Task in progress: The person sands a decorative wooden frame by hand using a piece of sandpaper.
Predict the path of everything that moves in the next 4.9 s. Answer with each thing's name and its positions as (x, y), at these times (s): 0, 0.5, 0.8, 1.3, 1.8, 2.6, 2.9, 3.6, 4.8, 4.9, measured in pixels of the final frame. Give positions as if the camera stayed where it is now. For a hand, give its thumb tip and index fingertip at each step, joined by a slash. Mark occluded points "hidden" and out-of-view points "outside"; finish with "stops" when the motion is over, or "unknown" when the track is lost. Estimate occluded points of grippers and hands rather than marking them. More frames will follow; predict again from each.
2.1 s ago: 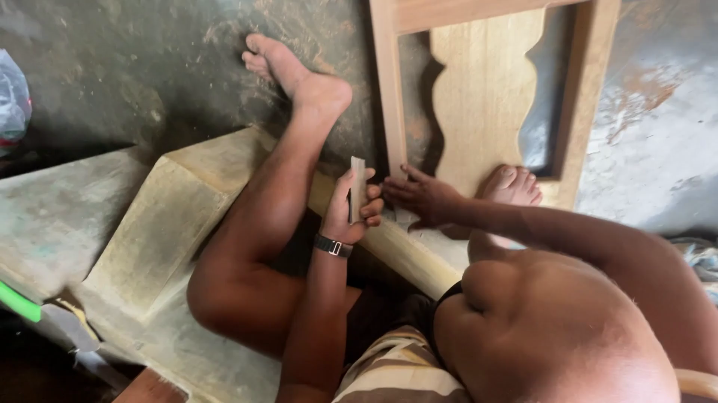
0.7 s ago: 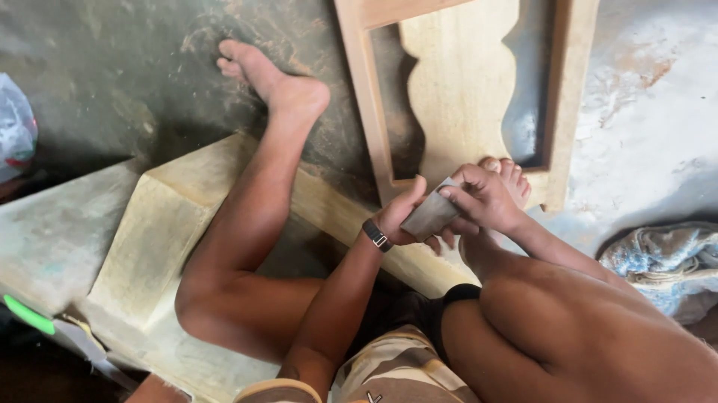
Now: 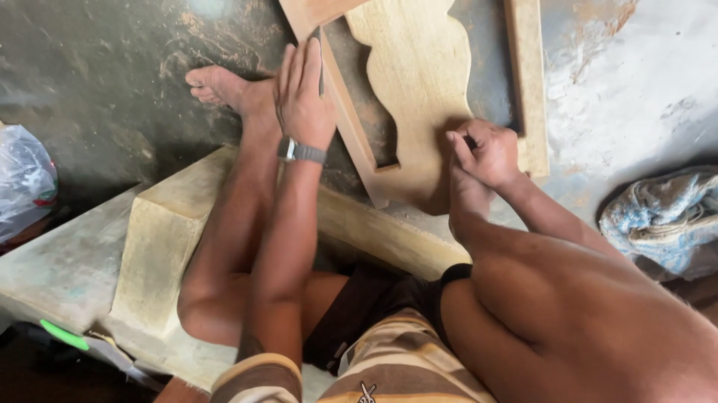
folded grey sandpaper: (317, 58) (333, 92) (365, 147) (359, 143) (364, 139) (337, 155) (385, 141) (389, 149) (391, 152) (391, 146)
left hand: (280, 78)/(271, 62) (338, 129)/(352, 106) (358, 172)/(378, 157) (365, 168)/(376, 150) (368, 162)/(377, 148) (343, 173)/(339, 149) (373, 171)/(388, 148) (382, 180)/(386, 146) (383, 178)/(385, 145) (383, 174)/(386, 139)
right hand: (454, 131)/(461, 141) (450, 121)/(458, 129) (452, 116)/(461, 124) (454, 115)/(463, 125) (455, 112)/(464, 126) (457, 107)/(467, 122) stops

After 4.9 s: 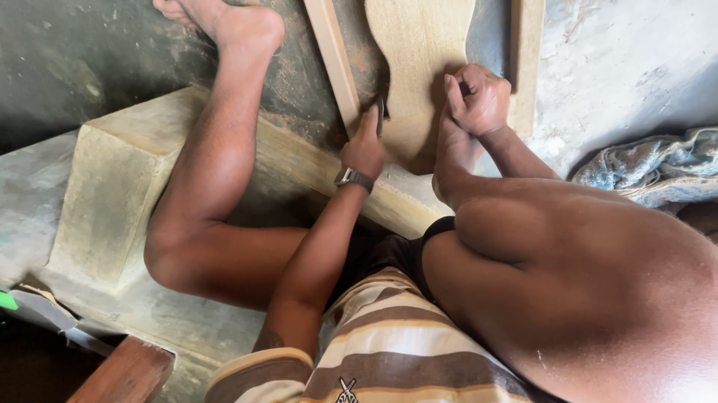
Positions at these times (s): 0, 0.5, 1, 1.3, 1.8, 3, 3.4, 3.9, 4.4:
left hand: (370, 143)/(375, 106) (377, 146)/(382, 115) (381, 133)/(382, 112) (383, 136)/(382, 115) (382, 131)/(380, 114) (379, 133)/(381, 117) (382, 133)/(383, 115) (376, 142)/(382, 118) (380, 132)/(381, 111)

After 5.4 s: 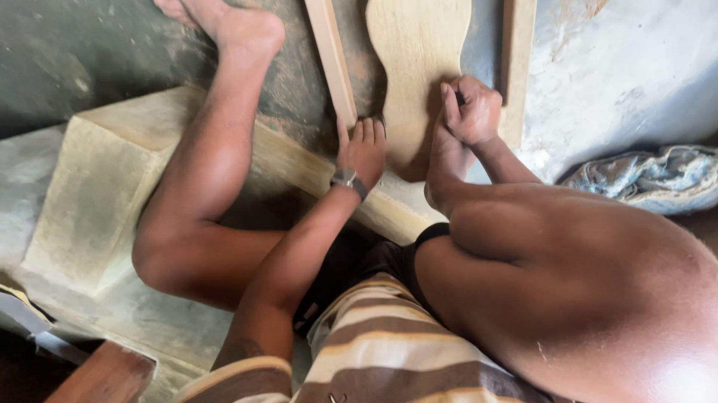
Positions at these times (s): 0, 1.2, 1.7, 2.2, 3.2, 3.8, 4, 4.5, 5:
folded grey sandpaper: (375, 121) (356, 118) (382, 105) (358, 41) (366, 138) (379, 135) (375, 136) (370, 139) (386, 137)
left hand: (384, 131)/(376, 117) (360, 148)/(356, 118) (384, 129)/(382, 97) (350, 49)/(364, 57) (360, 129)/(361, 117) (372, 153)/(383, 121) (374, 149)/(381, 122) (370, 153)/(374, 122) (381, 155)/(387, 123)
right hand: (443, 81)/(449, 91) (436, 78)/(442, 89) (577, 96)/(566, 102) outside (493, 89)/(522, 80) (484, 85)/(531, 74) (465, 118)/(543, 69) (459, 120)/(546, 67) (457, 121)/(544, 67)

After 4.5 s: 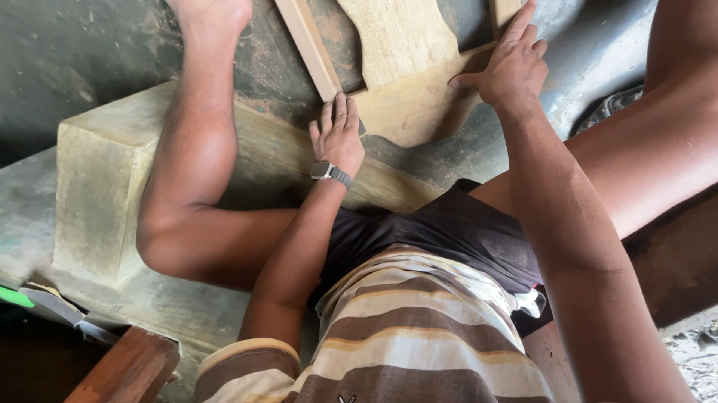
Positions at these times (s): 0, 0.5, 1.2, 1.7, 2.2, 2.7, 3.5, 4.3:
folded grey sandpaper: (352, 118) (367, 113) (370, 113) (350, 115) (354, 113) (375, 110) (373, 108) (360, 167)
left hand: (354, 132)/(354, 98) (364, 133)/(366, 97) (361, 135)/(372, 97) (345, 131)/(354, 113) (355, 132)/(354, 98) (363, 131)/(370, 105) (366, 125)/(372, 109) (356, 174)/(367, 169)

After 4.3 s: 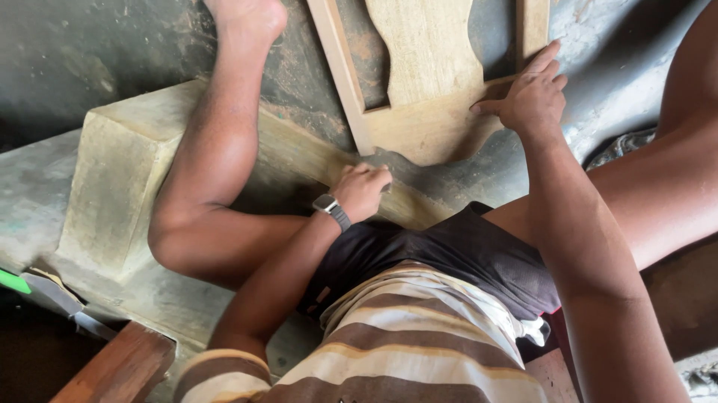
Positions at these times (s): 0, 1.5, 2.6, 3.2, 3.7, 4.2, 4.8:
folded grey sandpaper: (379, 179) (340, 86) (297, 45) (331, 40) (329, 59) (396, 80) (439, 59)
left hand: (375, 186)/(386, 181) (339, 115)/(359, 83) (294, 57)/(288, 24) (331, 63)/(329, 21) (332, 73)/(328, 41) (387, 101)/(400, 62) (451, 95)/(454, 46)
right hand: (471, 105)/(565, 40) (467, 111)/(563, 48) (416, 112)/(458, 52) (395, 3)/outside outside outside outside

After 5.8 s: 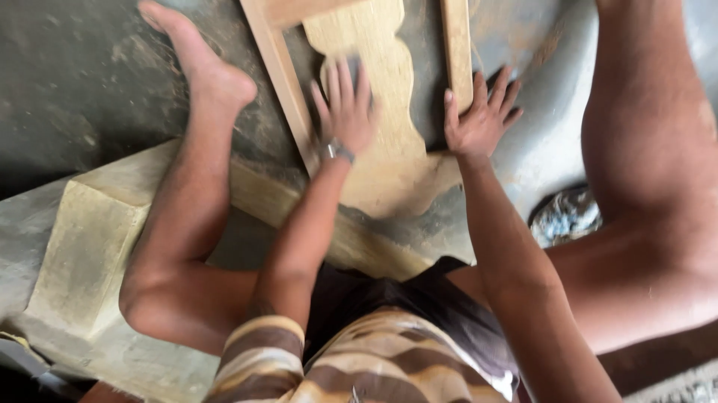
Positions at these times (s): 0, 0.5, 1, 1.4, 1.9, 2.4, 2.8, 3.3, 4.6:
folded grey sandpaper: (350, 72) (372, 163) (342, 21) (353, 95) (354, 131) (355, 131) (356, 131) (335, 55) (319, 29)
left hand: (380, 94)/(361, 58) (393, 177)/(382, 144) outside/(143, 7) outside/(144, 9) outside/(137, 9) unknown
right hand: (449, 89)/(479, 68) (451, 80)/(479, 60) (449, 82)/(477, 61) (447, 81)/(476, 61) (445, 78)/(474, 57) (440, 79)/(470, 59) (435, 76)/(464, 56) (438, 74)/(467, 54) (440, 70)/(468, 50)

